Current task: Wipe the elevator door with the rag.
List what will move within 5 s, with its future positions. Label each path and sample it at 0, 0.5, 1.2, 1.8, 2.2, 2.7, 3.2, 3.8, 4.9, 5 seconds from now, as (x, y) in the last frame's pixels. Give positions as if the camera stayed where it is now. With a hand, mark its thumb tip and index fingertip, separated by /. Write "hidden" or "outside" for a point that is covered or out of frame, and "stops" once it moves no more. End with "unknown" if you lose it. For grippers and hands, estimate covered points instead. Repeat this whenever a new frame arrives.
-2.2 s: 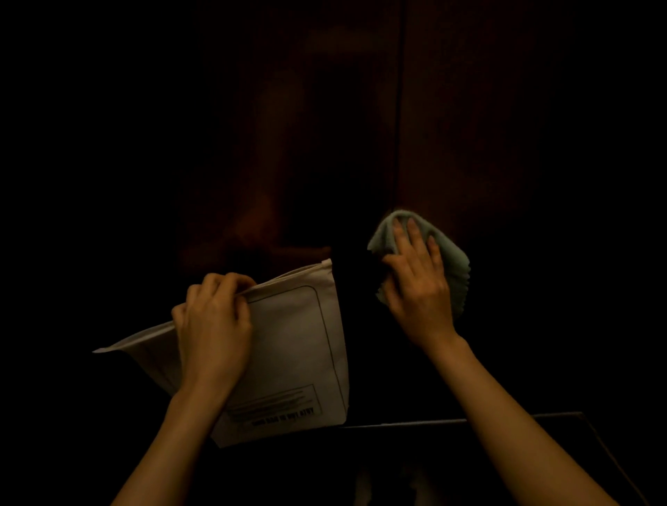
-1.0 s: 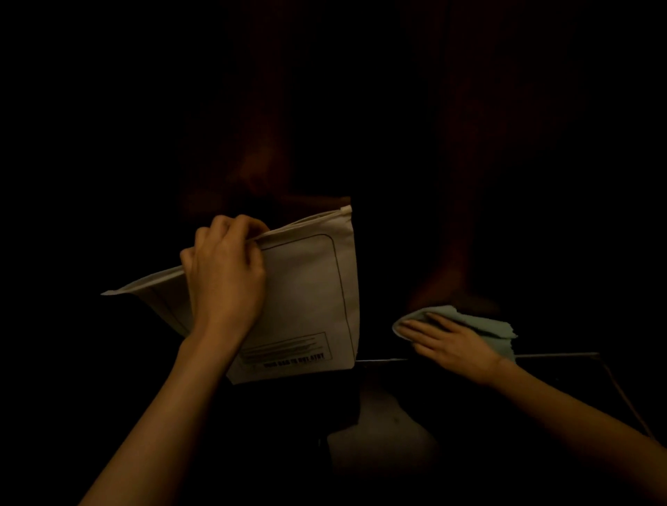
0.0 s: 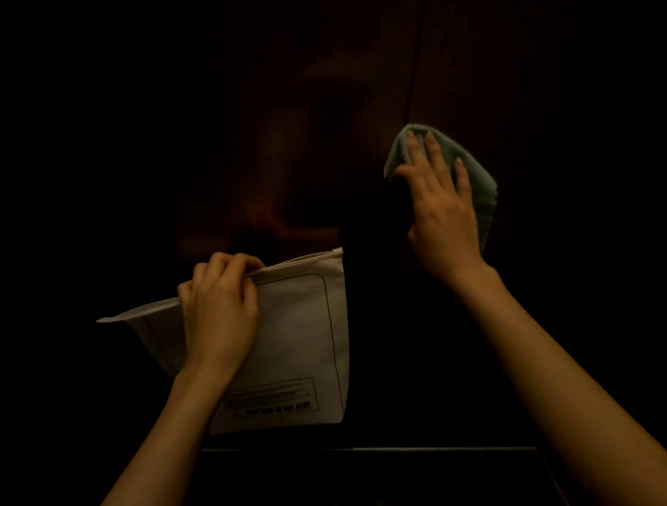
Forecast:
white zip bag with printed warning: (261, 344) (255, 356) outside outside outside outside outside outside outside outside
light blue cleaning rag: (445, 186) (441, 320) (270, 307) (127, 276) (115, 291) (142, 334) (156, 382) (176, 426) (107, 331) (92, 296)
left hand: (245, 277)/(257, 266) (244, 281)/(255, 268) (111, 384)/(126, 363) (16, 446)/(34, 431) (55, 440)/(62, 416) (44, 437)/(59, 411) (15, 463)/(24, 432) outside outside outside
right hand: (407, 204)/(396, 169) (405, 334)/(390, 316) (238, 325)/(217, 298) (119, 303)/(103, 266) (107, 309)/(97, 269) (142, 352)/(126, 315) (159, 411)/(139, 371) (174, 444)/(149, 414) (108, 361)/(90, 311) (92, 316)/(75, 266)

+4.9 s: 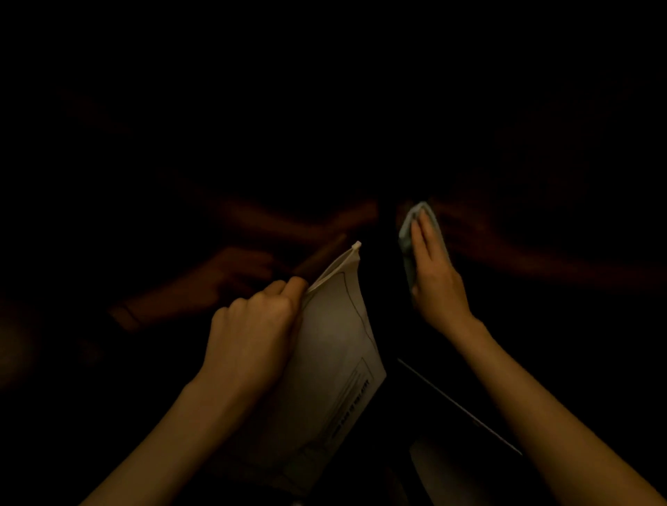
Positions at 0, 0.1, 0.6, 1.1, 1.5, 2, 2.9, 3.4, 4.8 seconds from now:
white zip bag with printed warning: (292, 384) (294, 369) (265, 321) (261, 264) (268, 230) outside hidden hidden hidden
light blue cleaning rag: (422, 245) (430, 201) (440, 203) (433, 248) (440, 185) outside outside outside hidden
left hand: (305, 296)/(307, 278) (305, 275)/(306, 258) (300, 178)/(305, 171) (297, 87)/(299, 82) (299, 31)/(302, 30) outside unknown
right hand: (409, 276)/(417, 217) (419, 224)/(430, 160) (421, 218)/(439, 151) (418, 263)/(432, 204) (420, 199)/(441, 133) outside outside outside unknown

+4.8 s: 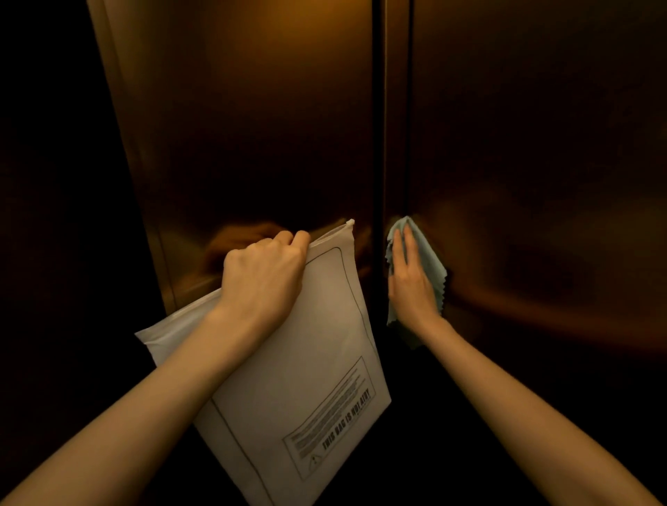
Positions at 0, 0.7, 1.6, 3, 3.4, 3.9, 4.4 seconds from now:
white zip bag with printed warning: (276, 370) (284, 295) (285, 244) (293, 202) (298, 155) (296, 110) (291, 108)
light blue cleaning rag: (416, 276) (445, 205) (442, 196) (449, 128) (452, 24) outside outside
left hand: (293, 243)/(294, 235) (292, 185)/(297, 166) (288, 136)/(297, 124) (290, 100)/(298, 74) (300, 17)/outside outside outside
right hand: (395, 273)/(402, 230) (406, 195)/(407, 150) (401, 175)/(403, 130) (411, 102)/(404, 54) outside outside outside

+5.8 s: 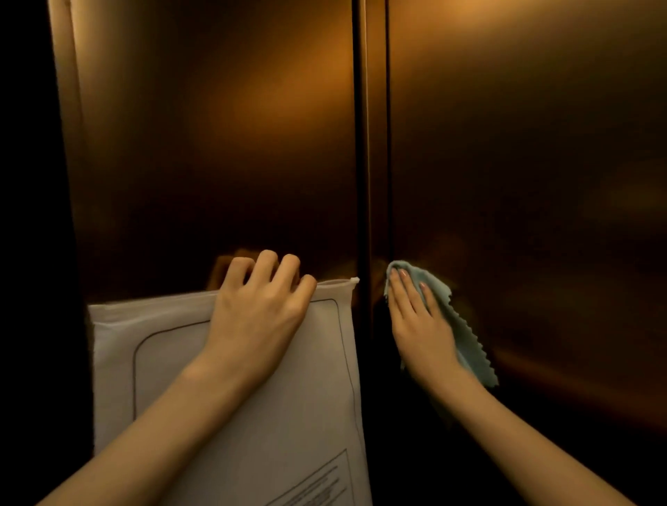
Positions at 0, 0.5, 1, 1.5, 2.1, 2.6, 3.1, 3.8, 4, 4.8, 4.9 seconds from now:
white zip bag with printed warning: (235, 423) (232, 504) outside outside outside outside outside outside outside outside outside
light blue cleaning rag: (438, 326) (435, 422) (451, 492) outside outside outside outside outside outside outside outside
left hand: (269, 312)/(285, 286) (277, 370)/(291, 346) (283, 369)/(292, 348) (334, 389)/(347, 370) (652, 428)/(640, 399) outside/(665, 354) (657, 359)/outside (662, 356)/outside outside (661, 491)/(666, 468) outside/(665, 499)
right hand: (402, 321)/(392, 276) (410, 417)/(398, 381) (424, 496)/(401, 446) outside/(547, 440) outside outside outside outside outside outside outside

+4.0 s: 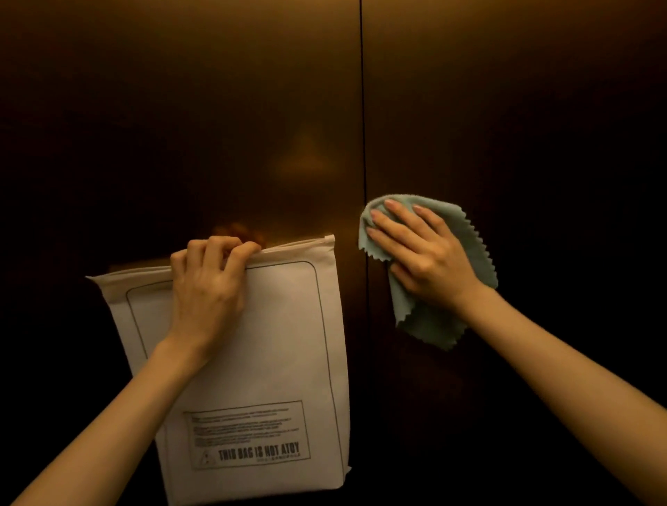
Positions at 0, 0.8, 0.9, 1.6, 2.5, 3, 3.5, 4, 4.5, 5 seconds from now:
white zip bag with printed warning: (240, 373) (248, 434) (248, 452) (246, 482) (247, 408) (242, 357) (256, 303) (270, 284) (278, 233) (255, 174)
light blue cleaning rag: (430, 263) (424, 375) (430, 416) (424, 427) (416, 318) (433, 301) (467, 134) (486, 136) (480, 76) outside
left hand: (242, 256)/(247, 240) (241, 350)/(249, 332) (243, 370)/(251, 354) (252, 410)/(257, 400) (237, 321)/(245, 310) (237, 244)/(240, 234) (251, 147)/(255, 135) (237, 120)/(242, 102) (243, 56)/(256, 40) outside
right hand: (390, 250)/(372, 220) (397, 374)/(372, 351) (403, 426)/(376, 402) (399, 437)/(375, 413) (384, 318)/(359, 291) (393, 295)/(370, 270) (412, 118)/(386, 85) (430, 110)/(398, 85) (430, 23)/outside outside

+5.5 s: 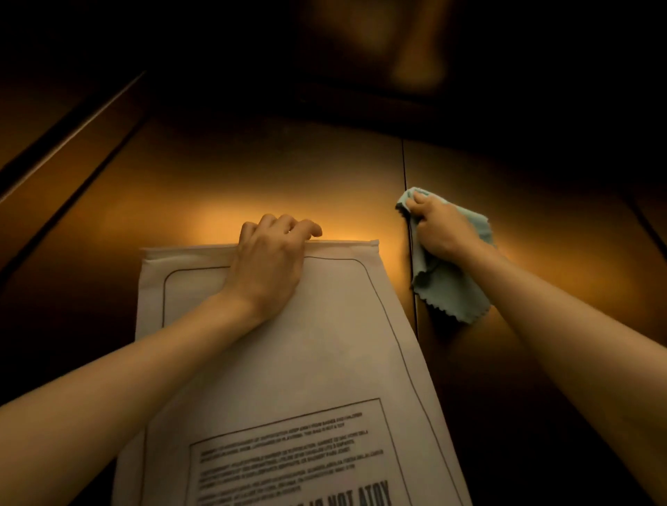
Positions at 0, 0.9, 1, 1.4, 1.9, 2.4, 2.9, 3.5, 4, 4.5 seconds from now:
white zip bag with printed warning: (281, 402) outside outside hidden hidden hidden hidden hidden hidden hidden
light blue cleaning rag: (448, 256) (523, 503) outside hidden hidden hidden hidden hidden hidden outside
left hand: (298, 238)/(316, 228) (235, 488)/(263, 465) outside unknown
right hand: (424, 221)/(405, 207) (456, 430)/(415, 377) outside/(421, 464) outside unknown

